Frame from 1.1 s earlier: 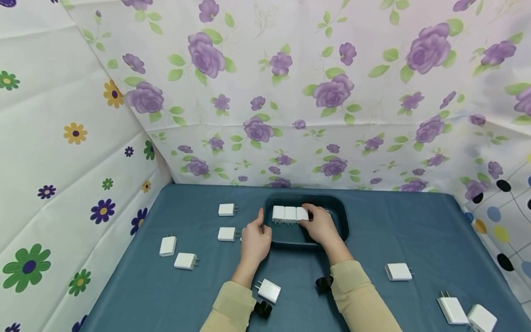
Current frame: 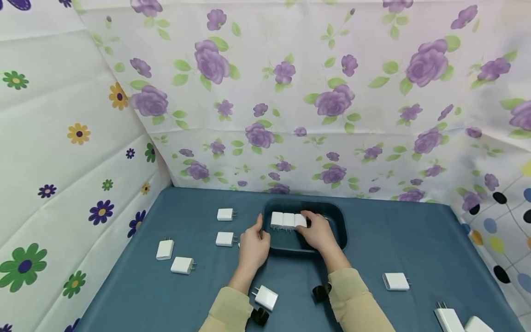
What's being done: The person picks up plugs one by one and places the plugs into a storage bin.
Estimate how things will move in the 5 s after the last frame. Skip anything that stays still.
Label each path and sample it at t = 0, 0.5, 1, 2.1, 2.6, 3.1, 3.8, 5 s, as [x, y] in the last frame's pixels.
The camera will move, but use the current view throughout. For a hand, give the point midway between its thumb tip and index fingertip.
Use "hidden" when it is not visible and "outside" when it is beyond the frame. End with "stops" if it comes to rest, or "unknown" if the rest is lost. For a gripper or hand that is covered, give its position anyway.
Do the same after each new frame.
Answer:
white charger plug: [396, 281] [396, 281] [396, 281] [396, 281] [396, 281] [396, 281] [389, 275] [385, 274]
right hand: [295, 218] [295, 218] [298, 214] [307, 209] [363, 233] [395, 260] [379, 260] [371, 267]

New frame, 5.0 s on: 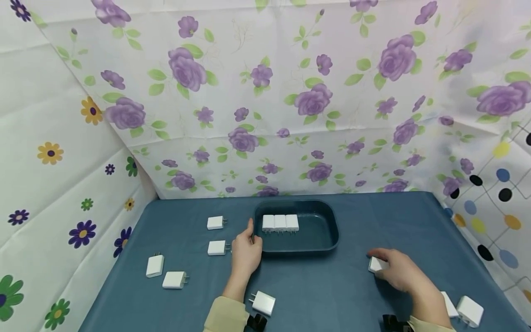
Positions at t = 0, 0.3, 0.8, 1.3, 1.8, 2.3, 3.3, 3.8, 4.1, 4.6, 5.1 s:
white charger plug: [377, 266] [374, 264] [371, 247] [324, 228] [308, 223] stops
right hand: [364, 260] [362, 257] [359, 239] [315, 223] [302, 218] [301, 220] [300, 218] [303, 209] [308, 209] [359, 230] unknown

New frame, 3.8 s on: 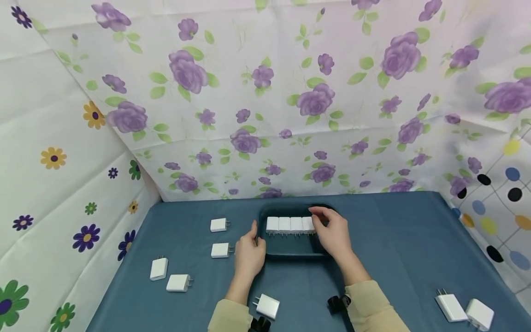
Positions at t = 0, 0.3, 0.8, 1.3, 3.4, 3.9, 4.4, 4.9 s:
white charger plug: [451, 307] [451, 307] [451, 307] [451, 307] [400, 279] [342, 230] [316, 221] [317, 222]
right hand: [307, 211] [312, 210] [364, 231] unknown

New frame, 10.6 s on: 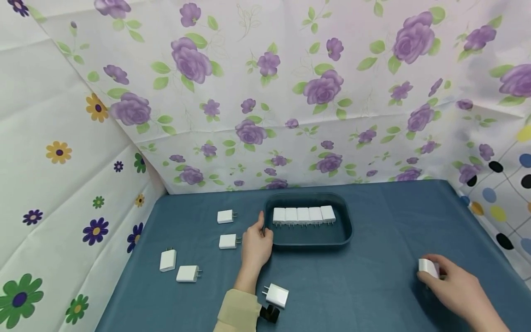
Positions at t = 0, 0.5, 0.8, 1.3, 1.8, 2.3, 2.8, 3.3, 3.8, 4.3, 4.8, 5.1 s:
white charger plug: [428, 268] [398, 258] [370, 252] [326, 231] [291, 224] [283, 228] [282, 231] [280, 233] stops
right hand: [414, 265] [381, 250] [356, 243] [318, 225] [282, 219] [276, 225] [273, 228] [275, 228] [275, 229] [275, 228] [275, 227] [275, 224]

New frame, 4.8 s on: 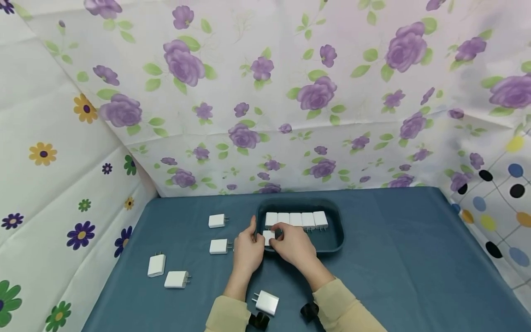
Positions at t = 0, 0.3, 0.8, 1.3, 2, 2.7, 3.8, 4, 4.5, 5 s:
white charger plug: [267, 302] [267, 302] [267, 302] [267, 302] [267, 302] [267, 302] [276, 302] [281, 296] [280, 246] [284, 231]
left hand: [254, 222] [254, 223] [254, 222] [254, 222] [250, 219] [285, 283] [278, 305] [285, 296] [287, 242] [288, 226]
right hand: [267, 232] [268, 229] [287, 218] [332, 203] [334, 219] stops

